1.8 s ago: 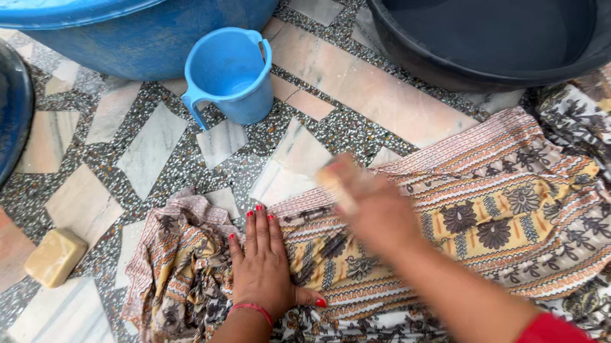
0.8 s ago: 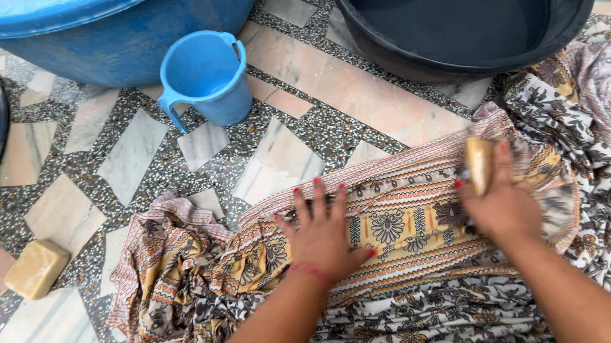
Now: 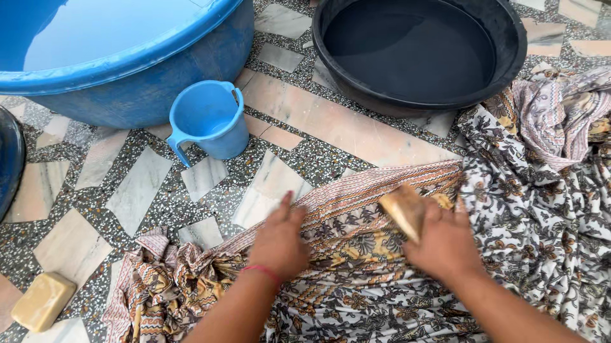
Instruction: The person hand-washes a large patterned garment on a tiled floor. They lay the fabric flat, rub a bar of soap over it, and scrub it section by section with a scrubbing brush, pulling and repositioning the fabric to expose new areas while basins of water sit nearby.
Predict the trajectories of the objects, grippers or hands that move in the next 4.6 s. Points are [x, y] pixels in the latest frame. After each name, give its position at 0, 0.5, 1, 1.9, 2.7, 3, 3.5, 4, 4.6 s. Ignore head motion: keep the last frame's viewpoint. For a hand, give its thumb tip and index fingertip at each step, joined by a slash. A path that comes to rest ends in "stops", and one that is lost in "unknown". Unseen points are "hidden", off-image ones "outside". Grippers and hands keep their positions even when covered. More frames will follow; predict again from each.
wooden scrubbing brush: [406, 213] [360, 254] [439, 169] [606, 189] [478, 187] [442, 236] outside [418, 247] [326, 299]
large floral patterned garment: [420, 252] [460, 251] [454, 251] [514, 250] [470, 264] [470, 278] [473, 238] [435, 241] [420, 247]
left hand: [292, 245]/[299, 211] [260, 277]/[260, 272] [379, 228]/[385, 210] [312, 141]/[320, 145] [352, 124]/[356, 122] [348, 229]/[337, 241] [367, 136]/[363, 133] [363, 312]/[364, 276] [272, 311]/[259, 294]
right hand: [410, 245]/[434, 201] [375, 284]/[386, 239] [439, 193]/[463, 168] [586, 228]/outside [494, 219]/[490, 181] [459, 270]/[468, 223] [586, 104]/outside [426, 272]/[442, 218] [337, 337]/[338, 267]

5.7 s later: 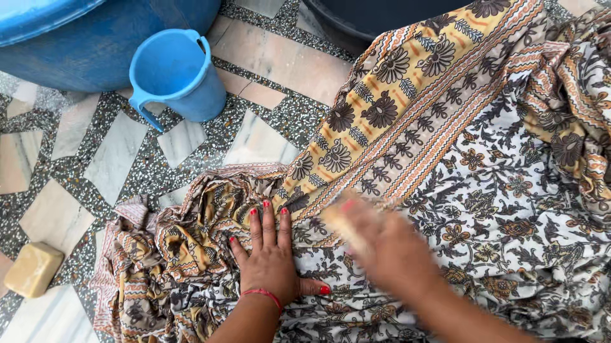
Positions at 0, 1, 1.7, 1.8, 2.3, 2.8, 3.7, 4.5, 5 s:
wooden scrubbing brush: [351, 224] [522, 146] [465, 136] [473, 153] [444, 192] [495, 139] [402, 171] [299, 217] [437, 146]
large floral patterned garment: [406, 205] [400, 195] [393, 193] [396, 198] [399, 215] [382, 206] [384, 205] [385, 202] [394, 207]
left hand: [327, 296]/[282, 209] [332, 295]/[281, 211] [336, 292]/[293, 216] [334, 291]/[303, 227] [321, 277]/[297, 222] [309, 276]/[257, 204] [313, 270]/[255, 201] [316, 264]/[257, 194] [308, 263]/[266, 224]
right hand: [361, 251]/[364, 207] [472, 163]/[520, 122] [450, 163]/[496, 119] [460, 182]/[505, 136] [429, 224]/[454, 170] [460, 160]/[489, 121] [395, 190]/[418, 151] [313, 241]/[314, 198] [419, 166]/[447, 124]

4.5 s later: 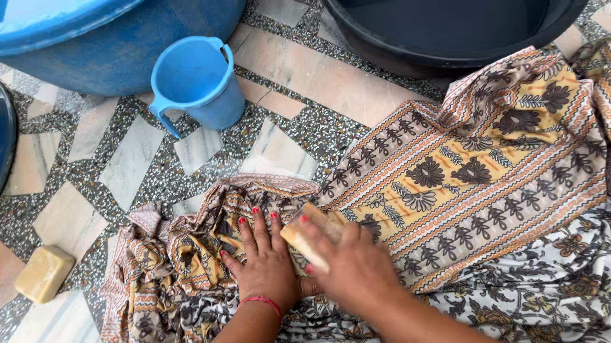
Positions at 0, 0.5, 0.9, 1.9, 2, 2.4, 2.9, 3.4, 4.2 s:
wooden scrubbing brush: [313, 236] [462, 172] [466, 187] [477, 146] [506, 145] [307, 241] [353, 199] [504, 145] [367, 196]
large floral patterned garment: [406, 229] [414, 234] [428, 248] [403, 239] [403, 242] [424, 244] [411, 238] [398, 240] [389, 240]
left hand: [330, 290]/[270, 210] [321, 289]/[278, 243] [312, 234]/[306, 217] [318, 294]/[258, 210] [317, 296]/[259, 210] [316, 300]/[263, 211] [316, 302]/[266, 210] [316, 304]/[265, 207] [314, 300]/[274, 207]
right hand: [326, 263]/[329, 217] [442, 191]/[473, 149] [444, 206]/[480, 164] [441, 174]/[463, 132] [476, 162]/[507, 120] [324, 260]/[308, 211] [355, 220]/[366, 171] [462, 163]/[491, 120] [373, 219]/[380, 182]

